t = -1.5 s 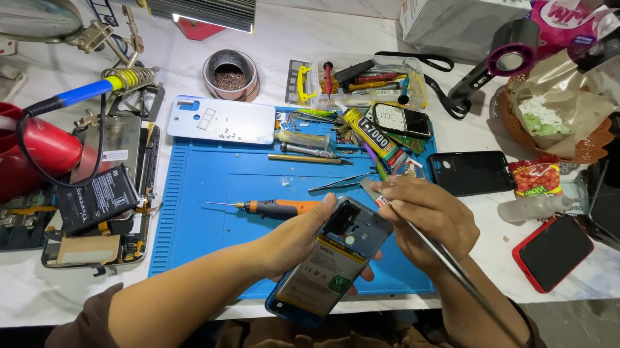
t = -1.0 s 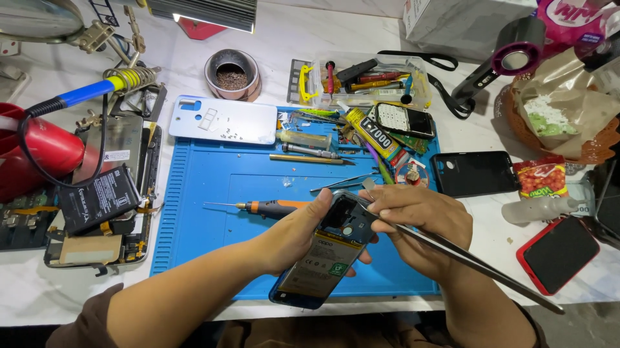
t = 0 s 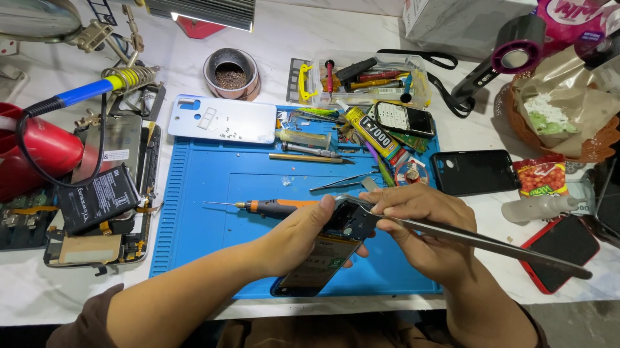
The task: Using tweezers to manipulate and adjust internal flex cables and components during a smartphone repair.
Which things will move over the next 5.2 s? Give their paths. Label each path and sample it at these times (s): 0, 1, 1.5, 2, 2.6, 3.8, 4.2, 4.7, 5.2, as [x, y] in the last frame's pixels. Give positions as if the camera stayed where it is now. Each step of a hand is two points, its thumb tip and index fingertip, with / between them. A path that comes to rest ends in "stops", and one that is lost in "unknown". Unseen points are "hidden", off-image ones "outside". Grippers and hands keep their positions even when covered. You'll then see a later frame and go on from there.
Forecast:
opened blue smartphone with exposed battery: [325, 249] [323, 259] [322, 252] [323, 251] [323, 252] [323, 250] [327, 263] [323, 254] [324, 249]
long metal tweezers: [470, 239] [435, 242] [457, 236] [465, 236] [454, 247] [447, 254] [424, 274] [465, 240] [469, 237]
left hand: [331, 198]/[370, 229] [324, 178]/[372, 215] [326, 178]/[371, 209] [331, 197]/[367, 219] [330, 184]/[370, 220] [330, 191]/[366, 217] [337, 202]/[370, 232] [330, 192]/[371, 220] [328, 199]/[364, 240]
right hand: [375, 218]/[385, 217] [357, 199]/[365, 197] [363, 209]/[374, 209] [367, 216]/[377, 214] [369, 201]/[379, 196] [354, 215]/[367, 210] [357, 211]/[367, 211] [369, 216]/[380, 216] [377, 221]/[384, 216]

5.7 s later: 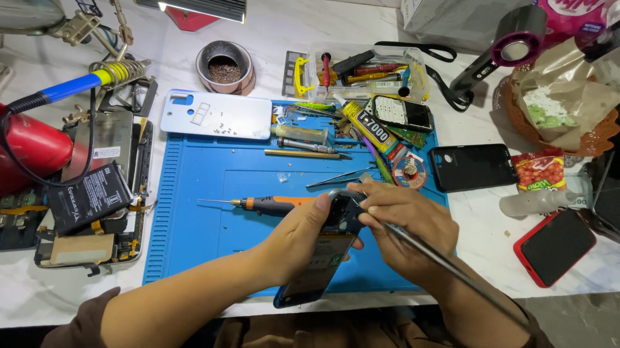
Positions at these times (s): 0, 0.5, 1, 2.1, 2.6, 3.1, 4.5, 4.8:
long metal tweezers: [441, 261] [405, 268] [446, 244] [393, 278] [433, 256] [446, 252] [459, 245] [457, 243]
left hand: [324, 194]/[363, 224] [318, 189]/[363, 215] [320, 191]/[363, 215] [324, 188]/[364, 209] [319, 187]/[362, 209] [315, 198]/[362, 193] [323, 197]/[371, 218] [318, 192]/[365, 219]
right hand: [361, 220]/[371, 217] [353, 207]/[362, 201] [363, 217]/[368, 208] [343, 211]/[346, 211] [354, 205]/[365, 203] [370, 215]/[383, 210] [372, 217]/[389, 218] [372, 210]/[385, 210]

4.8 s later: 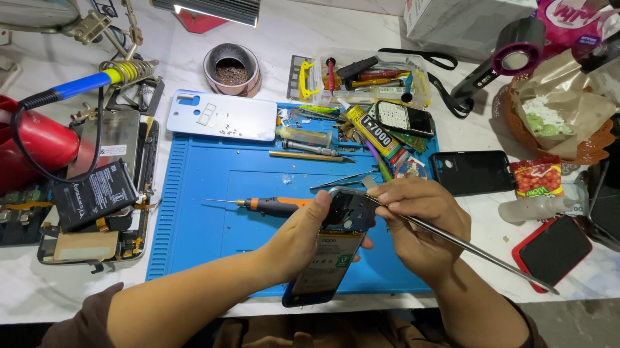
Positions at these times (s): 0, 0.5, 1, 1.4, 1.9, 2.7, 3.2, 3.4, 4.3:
opened blue smartphone with exposed battery: [331, 248] [331, 248] [332, 251] [332, 251] [333, 250] [324, 222] [324, 224] [325, 226] [327, 229]
long metal tweezers: [460, 242] [452, 244] [446, 253] [464, 243] [476, 246] [463, 203] [455, 206] [458, 199] [479, 209]
left hand: [324, 191]/[369, 219] [323, 196]/[369, 217] [326, 197]/[369, 219] [331, 198]/[371, 225] [336, 203]/[372, 221] [306, 193]/[356, 163] [313, 195]/[355, 164] [319, 196]/[356, 174] [329, 192]/[360, 173]
right hand: [378, 210]/[391, 209] [362, 205]/[379, 208] [362, 205]/[373, 213] [377, 213]/[391, 214] [381, 200]/[392, 210] [388, 184]/[408, 177] [379, 188]/[396, 180] [380, 188]/[393, 181] [396, 187]/[406, 186]

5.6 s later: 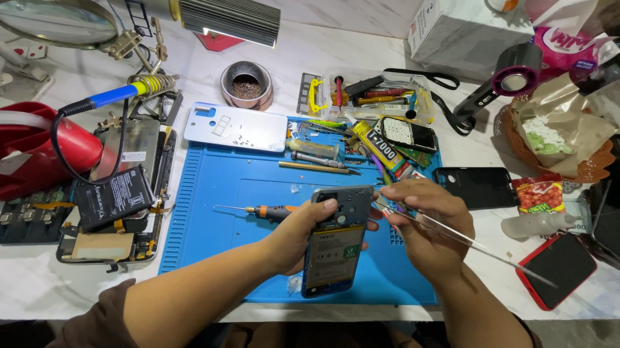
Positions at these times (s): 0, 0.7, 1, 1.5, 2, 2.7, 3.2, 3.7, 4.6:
long metal tweezers: [460, 239] [430, 250] [424, 251] [434, 238] [458, 243] [462, 255] [455, 256] [452, 262] [453, 262]
left hand: [336, 204]/[372, 200] [331, 178]/[370, 212] [327, 184]/[362, 190] [331, 186]/[365, 204] [331, 179]/[376, 201] [319, 186]/[381, 204] [323, 192]/[376, 202] [330, 200]/[378, 205] [334, 209]/[376, 204]
right hand: [389, 214]/[408, 202] [371, 208]/[376, 202] [373, 211]/[380, 204] [393, 215]/[378, 199] [415, 224]/[411, 206] [412, 229]/[422, 215] [402, 220]/[416, 215] [400, 226]/[407, 223] [400, 229]/[405, 225]

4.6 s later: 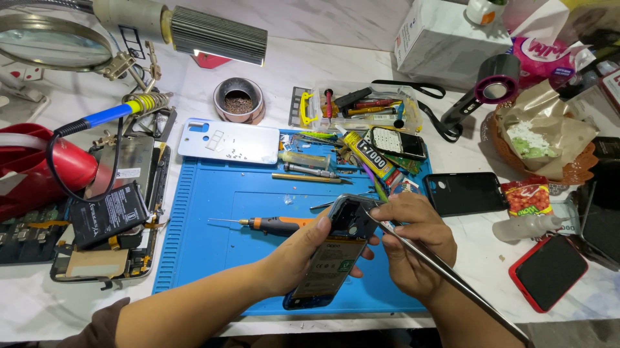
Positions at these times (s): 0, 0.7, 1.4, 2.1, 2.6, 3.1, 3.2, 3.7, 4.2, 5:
opened blue smartphone with exposed battery: [334, 253] [333, 254] [330, 253] [333, 260] [319, 221] [324, 233] [327, 240] [332, 248] stops
long metal tweezers: [443, 270] [456, 270] [437, 282] [454, 264] [468, 271] [436, 260] [437, 257] [437, 249] [437, 251] [456, 256]
left hand: [325, 220]/[367, 214] [336, 221]/[371, 214] [328, 209]/[371, 227] [330, 210]/[380, 241] [285, 200]/[337, 176] [303, 192]/[356, 196] [311, 198]/[362, 204] [322, 209]/[369, 215] [324, 216]/[366, 207] [330, 227]/[367, 215]
right hand: [390, 238]/[395, 234] [393, 232]/[400, 229] [383, 229]/[377, 224] [391, 218]/[389, 225] [404, 232]/[415, 233] [377, 230]/[391, 224] [379, 225]/[390, 217] [373, 219]/[384, 214] [373, 221]/[383, 215] [376, 224]/[385, 219]

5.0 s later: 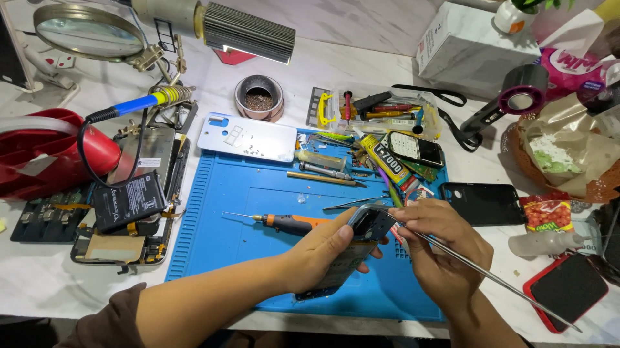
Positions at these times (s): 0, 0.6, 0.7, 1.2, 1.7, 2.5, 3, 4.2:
opened blue smartphone with exposed battery: [347, 253] [352, 259] [353, 260] [360, 265] [391, 270] [345, 249] [328, 251] [329, 261]
long metal tweezers: [479, 268] [500, 216] [498, 211] [488, 208] [524, 253] [457, 283] [417, 283] [393, 288]
left hand: [350, 229]/[385, 219] [358, 235]/[394, 231] [360, 238]/[394, 243] [365, 236]/[402, 256] [400, 239]/[434, 248] [349, 212]/[378, 214] [344, 227]/[361, 224] [346, 249]/[347, 253]
right hand: [396, 229]/[406, 225] [417, 223]/[420, 221] [419, 225]/[424, 223] [434, 235]/[433, 231] [476, 244]/[487, 237] [399, 252]/[404, 242] [368, 253]/[373, 238] [357, 265]/[362, 257]

